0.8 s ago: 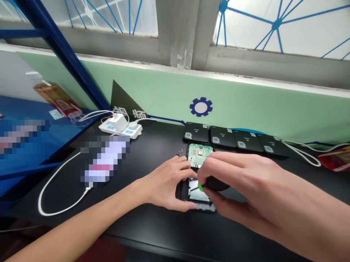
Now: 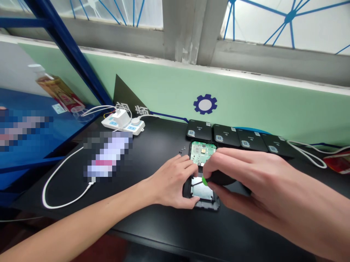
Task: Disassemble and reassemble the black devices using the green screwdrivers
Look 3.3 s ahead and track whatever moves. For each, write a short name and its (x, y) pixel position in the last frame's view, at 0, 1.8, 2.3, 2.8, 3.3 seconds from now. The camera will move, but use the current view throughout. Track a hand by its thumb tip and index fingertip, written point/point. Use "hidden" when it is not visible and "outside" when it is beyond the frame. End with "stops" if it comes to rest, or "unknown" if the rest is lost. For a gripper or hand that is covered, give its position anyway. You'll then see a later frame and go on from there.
bright green and black screwdriver: (214, 179) (209, 180) (216, 176) (213, 166) (212, 166)
right hand: (215, 185)/(215, 191) (203, 183)/(212, 190) (206, 176)/(218, 187) (206, 166)/(214, 175) (206, 167)/(209, 173)

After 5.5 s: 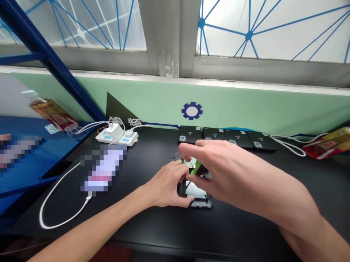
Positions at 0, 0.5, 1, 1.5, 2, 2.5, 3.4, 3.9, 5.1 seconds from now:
right hand: (200, 171)/(193, 169) (194, 171)/(193, 172) (192, 170)/(193, 166) (188, 170)/(191, 166) (187, 175)/(190, 173) (191, 178)/(192, 182) (187, 176)/(199, 181) (186, 177)/(197, 182) (186, 174)/(192, 176)

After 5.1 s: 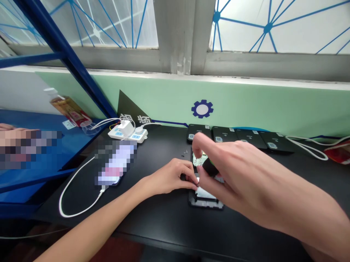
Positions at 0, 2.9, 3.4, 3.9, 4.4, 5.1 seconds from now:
bright green and black screwdriver: (209, 167) hidden hidden (280, 114) (279, 166) (268, 181)
square silver metal plate: (204, 191) (204, 191) (204, 191) (204, 191) (207, 187) (209, 186)
left hand: (198, 187)/(195, 189) (179, 158)/(180, 158) (180, 158)/(181, 158) (184, 150)/(179, 156) (203, 182)/(201, 174) (207, 192)/(209, 177)

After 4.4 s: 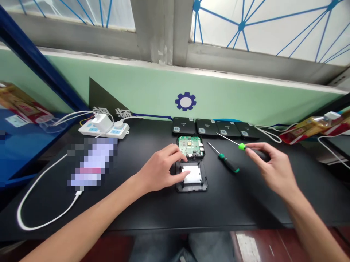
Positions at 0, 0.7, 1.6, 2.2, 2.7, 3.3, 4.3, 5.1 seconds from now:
bright green and black screwdriver: (249, 149) (242, 162) (242, 152) stops
square silver metal plate: (192, 174) (192, 171) (190, 159) (190, 160) (191, 159) (189, 160) (188, 157) (190, 157)
left hand: (188, 170)/(186, 163) (193, 179)/(194, 165) (192, 169)/(188, 149) (192, 169)/(188, 149) (185, 154)/(184, 154) (193, 169)/(189, 150) stops
right hand: (245, 148)/(245, 148) (234, 156)/(233, 154) (200, 157)/(199, 169) (201, 157)/(196, 168) (202, 155)/(195, 166) (203, 159)/(193, 164) (199, 163)/(191, 142) (200, 163)/(192, 146)

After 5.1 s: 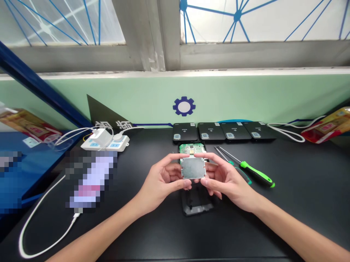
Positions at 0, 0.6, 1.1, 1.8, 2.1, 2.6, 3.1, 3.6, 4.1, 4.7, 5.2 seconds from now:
square silver metal plate: (193, 168) (195, 173) (196, 180) (209, 172) (215, 164) (218, 162) (226, 162) (206, 165) (213, 169) (198, 180) (197, 178)
left hand: (194, 183)/(190, 158) (196, 188)/(192, 163) (198, 202)/(197, 165) (187, 178)/(187, 166) (192, 195)/(192, 179) (192, 203)/(189, 182) (192, 202)/(187, 183) (195, 208)/(190, 177) (193, 192)/(190, 168) (183, 166)/(207, 171) (178, 163)/(204, 165)
right hand: (201, 180)/(193, 156) (199, 185)/(193, 163) (199, 190)/(194, 170) (222, 173)/(195, 164) (225, 157)/(199, 161) (226, 161)/(208, 156) (234, 155)/(212, 153) (207, 179)/(204, 161) (216, 172)/(207, 158) (197, 190)/(190, 168) (199, 189)/(192, 166)

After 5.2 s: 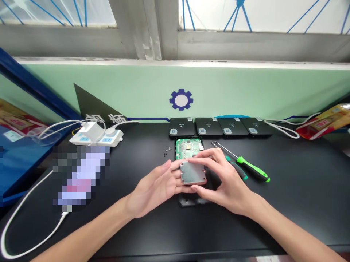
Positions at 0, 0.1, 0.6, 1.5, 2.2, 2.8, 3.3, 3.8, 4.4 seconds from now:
square silver metal plate: (193, 173) (194, 175) (202, 167) (215, 156) (195, 184) stops
left hand: (174, 158)/(200, 161) (176, 164)/(201, 163) (186, 185)/(189, 164) (187, 199)/(185, 178) (189, 201)/(184, 178) (189, 201)/(184, 179) (189, 193)/(183, 176) (162, 152)/(160, 153) (165, 154)/(162, 158)
right hand: (195, 184)/(188, 161) (195, 184)/(188, 163) (201, 178)/(198, 160) (223, 148)/(200, 157) (198, 195)/(189, 178) (198, 195)/(192, 179) (197, 186)/(191, 173) (217, 154)/(210, 154) (249, 160)/(246, 156)

